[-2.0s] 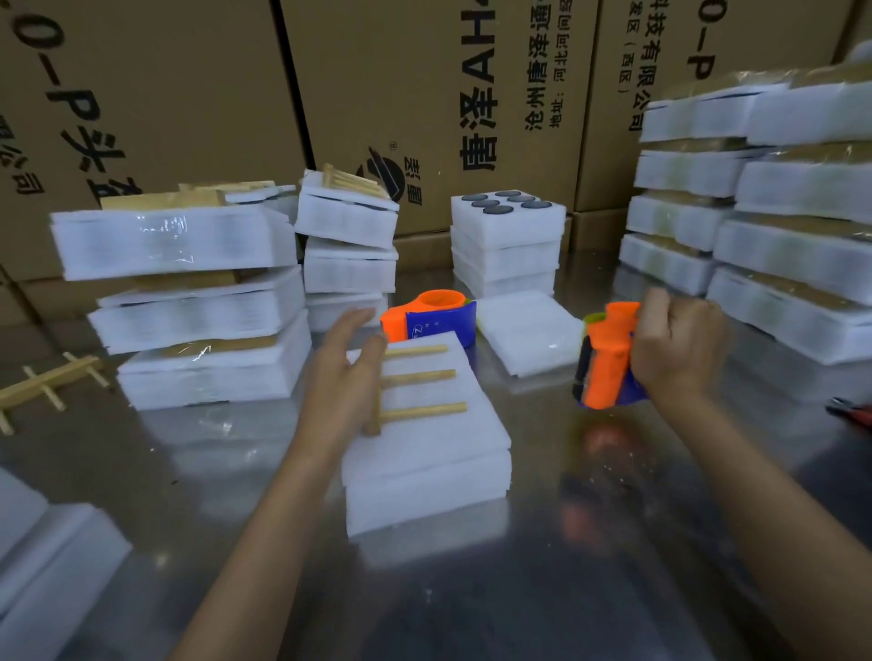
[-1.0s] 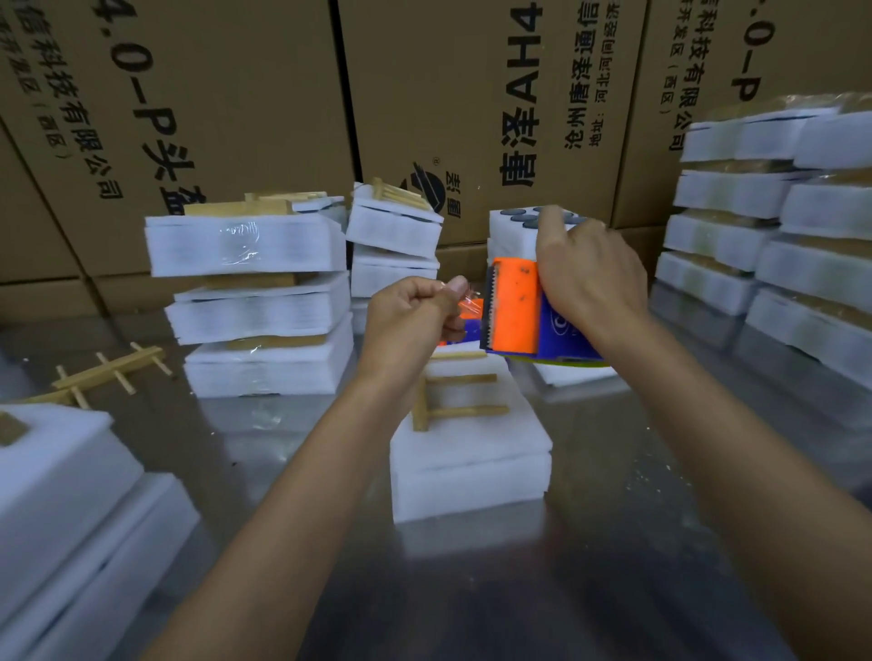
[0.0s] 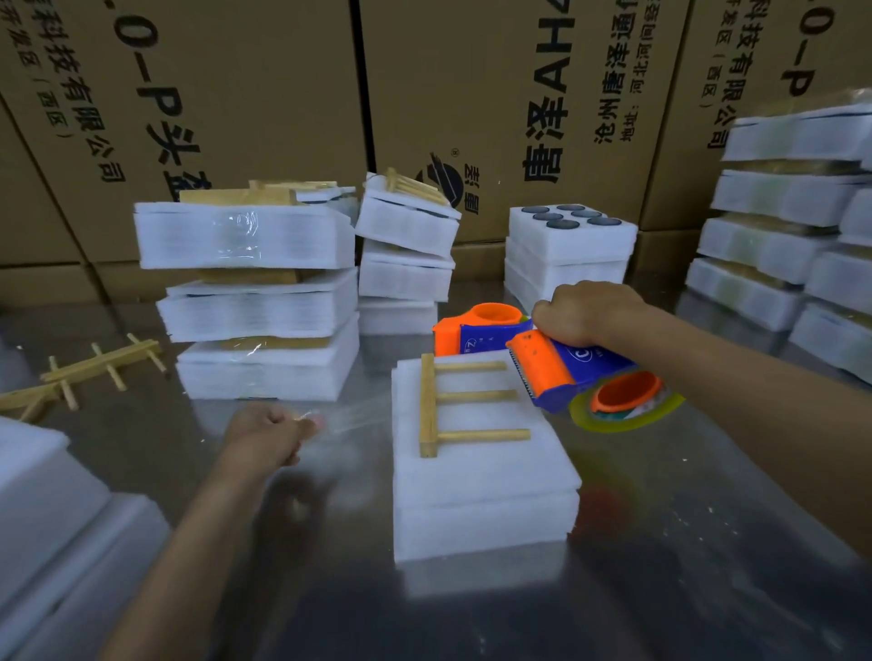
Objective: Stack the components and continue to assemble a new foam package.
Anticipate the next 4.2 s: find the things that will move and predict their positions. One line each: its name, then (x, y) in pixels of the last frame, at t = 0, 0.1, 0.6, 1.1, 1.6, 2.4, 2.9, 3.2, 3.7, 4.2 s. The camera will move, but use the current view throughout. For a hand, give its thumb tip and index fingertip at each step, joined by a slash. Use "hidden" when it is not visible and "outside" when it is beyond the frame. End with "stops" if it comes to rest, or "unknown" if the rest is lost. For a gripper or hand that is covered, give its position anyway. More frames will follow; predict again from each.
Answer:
orange and blue tape dispenser: (589, 373) (591, 374) (602, 388) (600, 397) (630, 399) (663, 410) (694, 398) (694, 398) (686, 415) (666, 419)
white foam package with wooden rack: (480, 455) (480, 455) (480, 455) (480, 455) (488, 460) (496, 462) (492, 458) stops
left hand: (321, 419)/(301, 427) (326, 421)/(307, 428) (387, 441)/(376, 429) (377, 357)/(380, 317) (499, 362)/(483, 347) (555, 359)/(553, 366) (586, 375)/(560, 409) (582, 371)/(562, 401) (590, 382)/(574, 404) (590, 386)/(580, 399)
right hand: (533, 299)/(554, 307) (533, 305)/(554, 311) (543, 315)/(567, 329) (543, 316)/(566, 331) (575, 314)/(593, 335) (617, 323)/(637, 353) (628, 328)/(648, 347) (643, 315)/(664, 347) (624, 346)/(663, 361) (631, 344)/(667, 367)

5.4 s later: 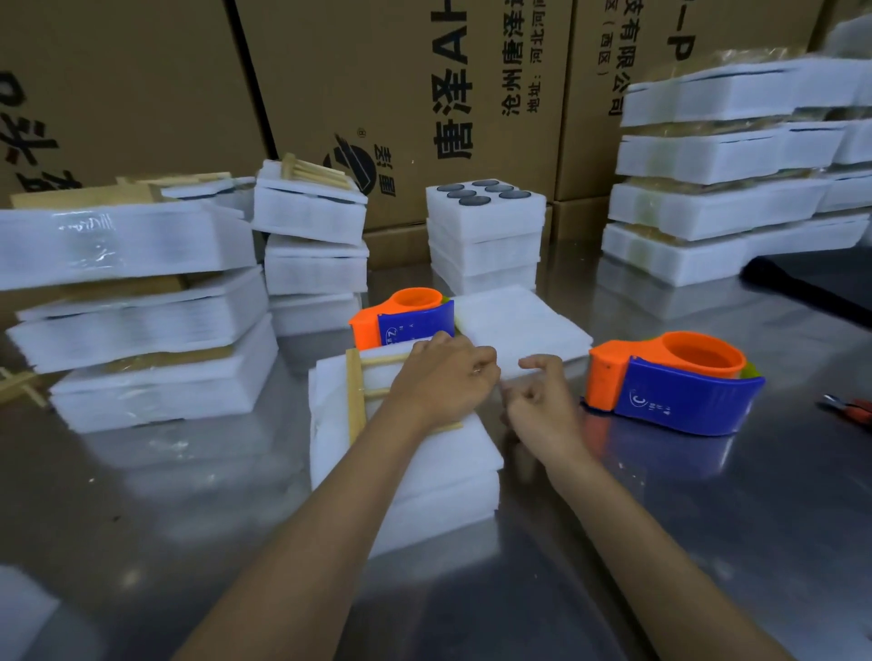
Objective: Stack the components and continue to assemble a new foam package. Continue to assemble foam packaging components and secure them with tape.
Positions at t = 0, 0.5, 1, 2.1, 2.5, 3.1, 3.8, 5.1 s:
white foam package with wooden rack: (406, 447) (411, 452) (407, 443) (410, 407) (405, 402) (371, 297) (159, 156) (174, 156)
left hand: (488, 359)/(484, 378) (406, 342)/(400, 304) (317, 397)/(334, 420) (329, 377)/(354, 387) (319, 372)/(340, 386) (283, 399)/(304, 395) (275, 378)/(306, 381) (306, 372)/(329, 365)
right hand: (509, 390)/(518, 365) (480, 415)/(473, 391) (458, 392)/(442, 414) (451, 384)/(423, 390) (439, 396)/(419, 400) (421, 313)/(399, 294) (166, 124)/(170, 141) (482, 236)/(475, 198)

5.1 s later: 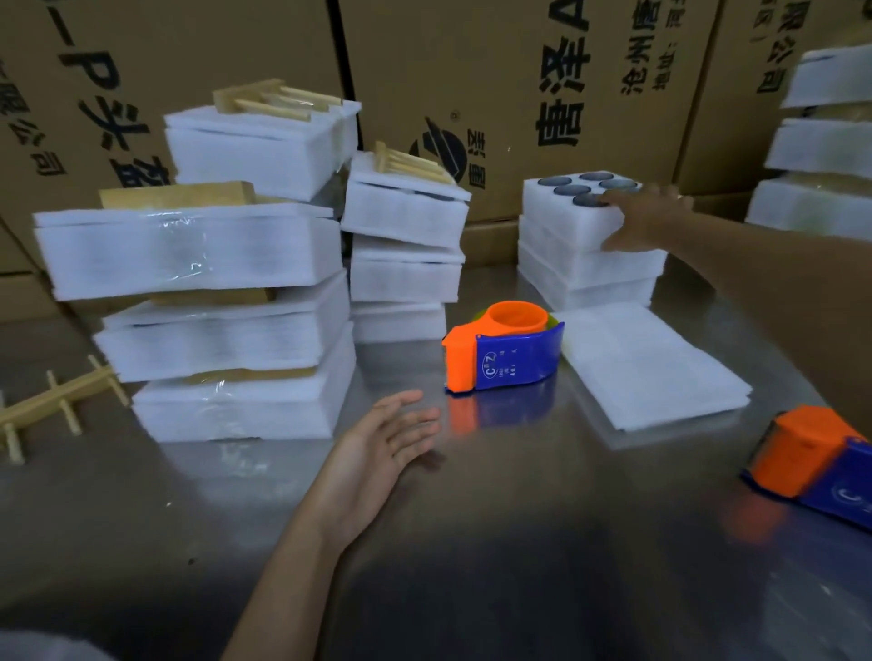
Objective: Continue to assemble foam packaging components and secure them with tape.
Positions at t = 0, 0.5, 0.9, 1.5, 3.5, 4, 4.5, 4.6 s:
white foam tray with six cups: (586, 207) (594, 154) (514, 488) (516, 507) hidden (488, 476) (520, 565) (523, 580)
thin white foam sheet: (647, 361) (647, 361) (647, 361) (659, 376) (522, 436) stops
wooden rack with three pegs: hidden hidden hidden hidden outside outside (202, 381) (341, 372)
left hand: (397, 403)/(420, 394) (396, 401)/(419, 395) (367, 382)/(407, 384) (439, 419)/(404, 378) unknown
right hand: (600, 243)/(593, 197) (584, 239)/(596, 180) (521, 599)/(506, 510) (595, 421)/(627, 340) outside (72, 537)/(67, 514) (266, 354)/(262, 371) (392, 338)/(380, 355)

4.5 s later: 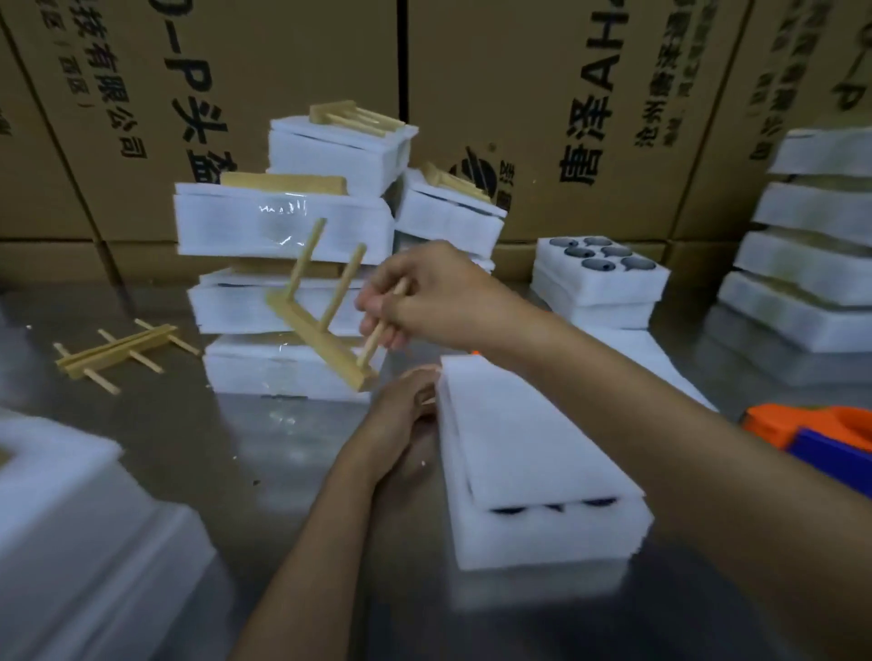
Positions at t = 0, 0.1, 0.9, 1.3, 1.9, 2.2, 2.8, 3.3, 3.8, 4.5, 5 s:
orange and blue tape dispenser: (815, 436) (815, 436) (815, 436) (815, 436) (864, 478) (853, 431) (758, 431) (738, 399) (709, 421) (689, 438) (707, 436)
thin white foam sheet: (531, 436) (531, 436) (530, 438) (528, 444) (554, 455) stops
wooden rack with three pegs: (334, 311) (428, 320) (540, 414) (542, 421) stops
left hand: (447, 368)/(462, 366) (453, 362)/(467, 363) (481, 377)/(463, 362) (469, 380)/(435, 354) (452, 375)/(454, 369) (642, 384)/(667, 341) (613, 370)/(622, 380) (323, 340)/(328, 341) (391, 424)/(375, 405) (456, 452)/(475, 429) (438, 413)/(421, 357)
right hand: (372, 301)/(365, 316) (463, 303)/(450, 316) (578, 418)/(574, 401) (598, 407)/(593, 391) (856, 411)/outside outside (758, 312)/(731, 333) (665, 301)/(714, 345) (624, 346)/(660, 358) (612, 361)/(662, 383) (633, 355)/(681, 386)

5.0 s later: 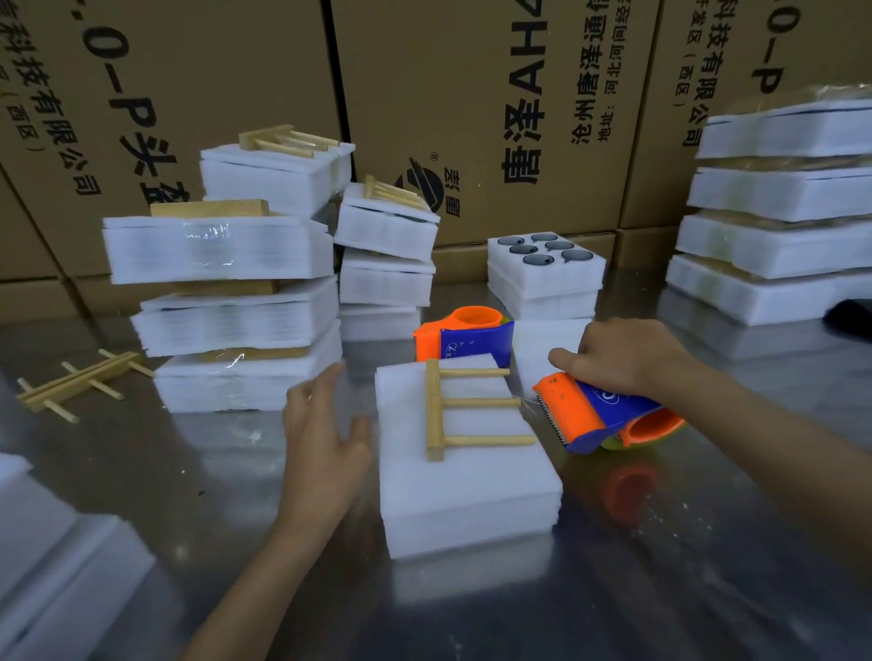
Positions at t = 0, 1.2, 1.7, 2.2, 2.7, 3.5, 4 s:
orange and blue tape dispenser: (608, 410) (695, 411) (666, 416) (656, 418) (677, 404) (685, 437) (685, 437)
wooden rack with three pegs: (458, 406) (469, 425) (453, 409) stops
left hand: (362, 411)/(343, 360) (504, 387)/(488, 356) (582, 394)/(566, 419) (575, 395)/(580, 404) (584, 370)/(586, 378) (569, 392)/(579, 355) (368, 393)/(374, 415)
right hand: (549, 341)/(595, 366) (629, 338)/(665, 357) (610, 347)/(652, 361) (601, 348)/(637, 364) (630, 348)/(661, 378) (551, 439)/(560, 415) (532, 450)/(518, 435)

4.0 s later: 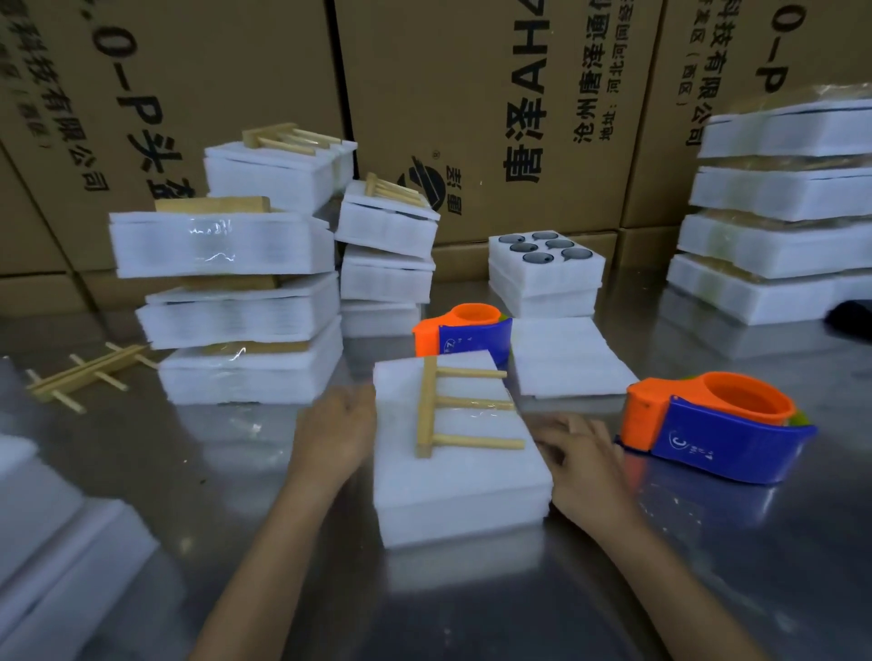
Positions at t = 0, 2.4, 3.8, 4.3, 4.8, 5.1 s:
white foam tray with six cups: (458, 470) (484, 225) (464, 280) (463, 294) stops
thin white foam sheet: (456, 429) (477, 203) (465, 261) (466, 279) stops
wooden rack with three pegs: (450, 405) (474, 196) (460, 257) (463, 272) stops
white foam tray with six cups: (545, 260) (545, 260) (545, 260) (545, 260) (531, 258) (528, 214)
left hand: (365, 386)/(371, 408) (367, 377)/(400, 386) stops
right hand: (526, 445)/(513, 430) (494, 184)/(514, 185) (467, 278)/(497, 254) (478, 299)/(492, 287) (541, 280)/(538, 258) (520, 243)/(522, 219)

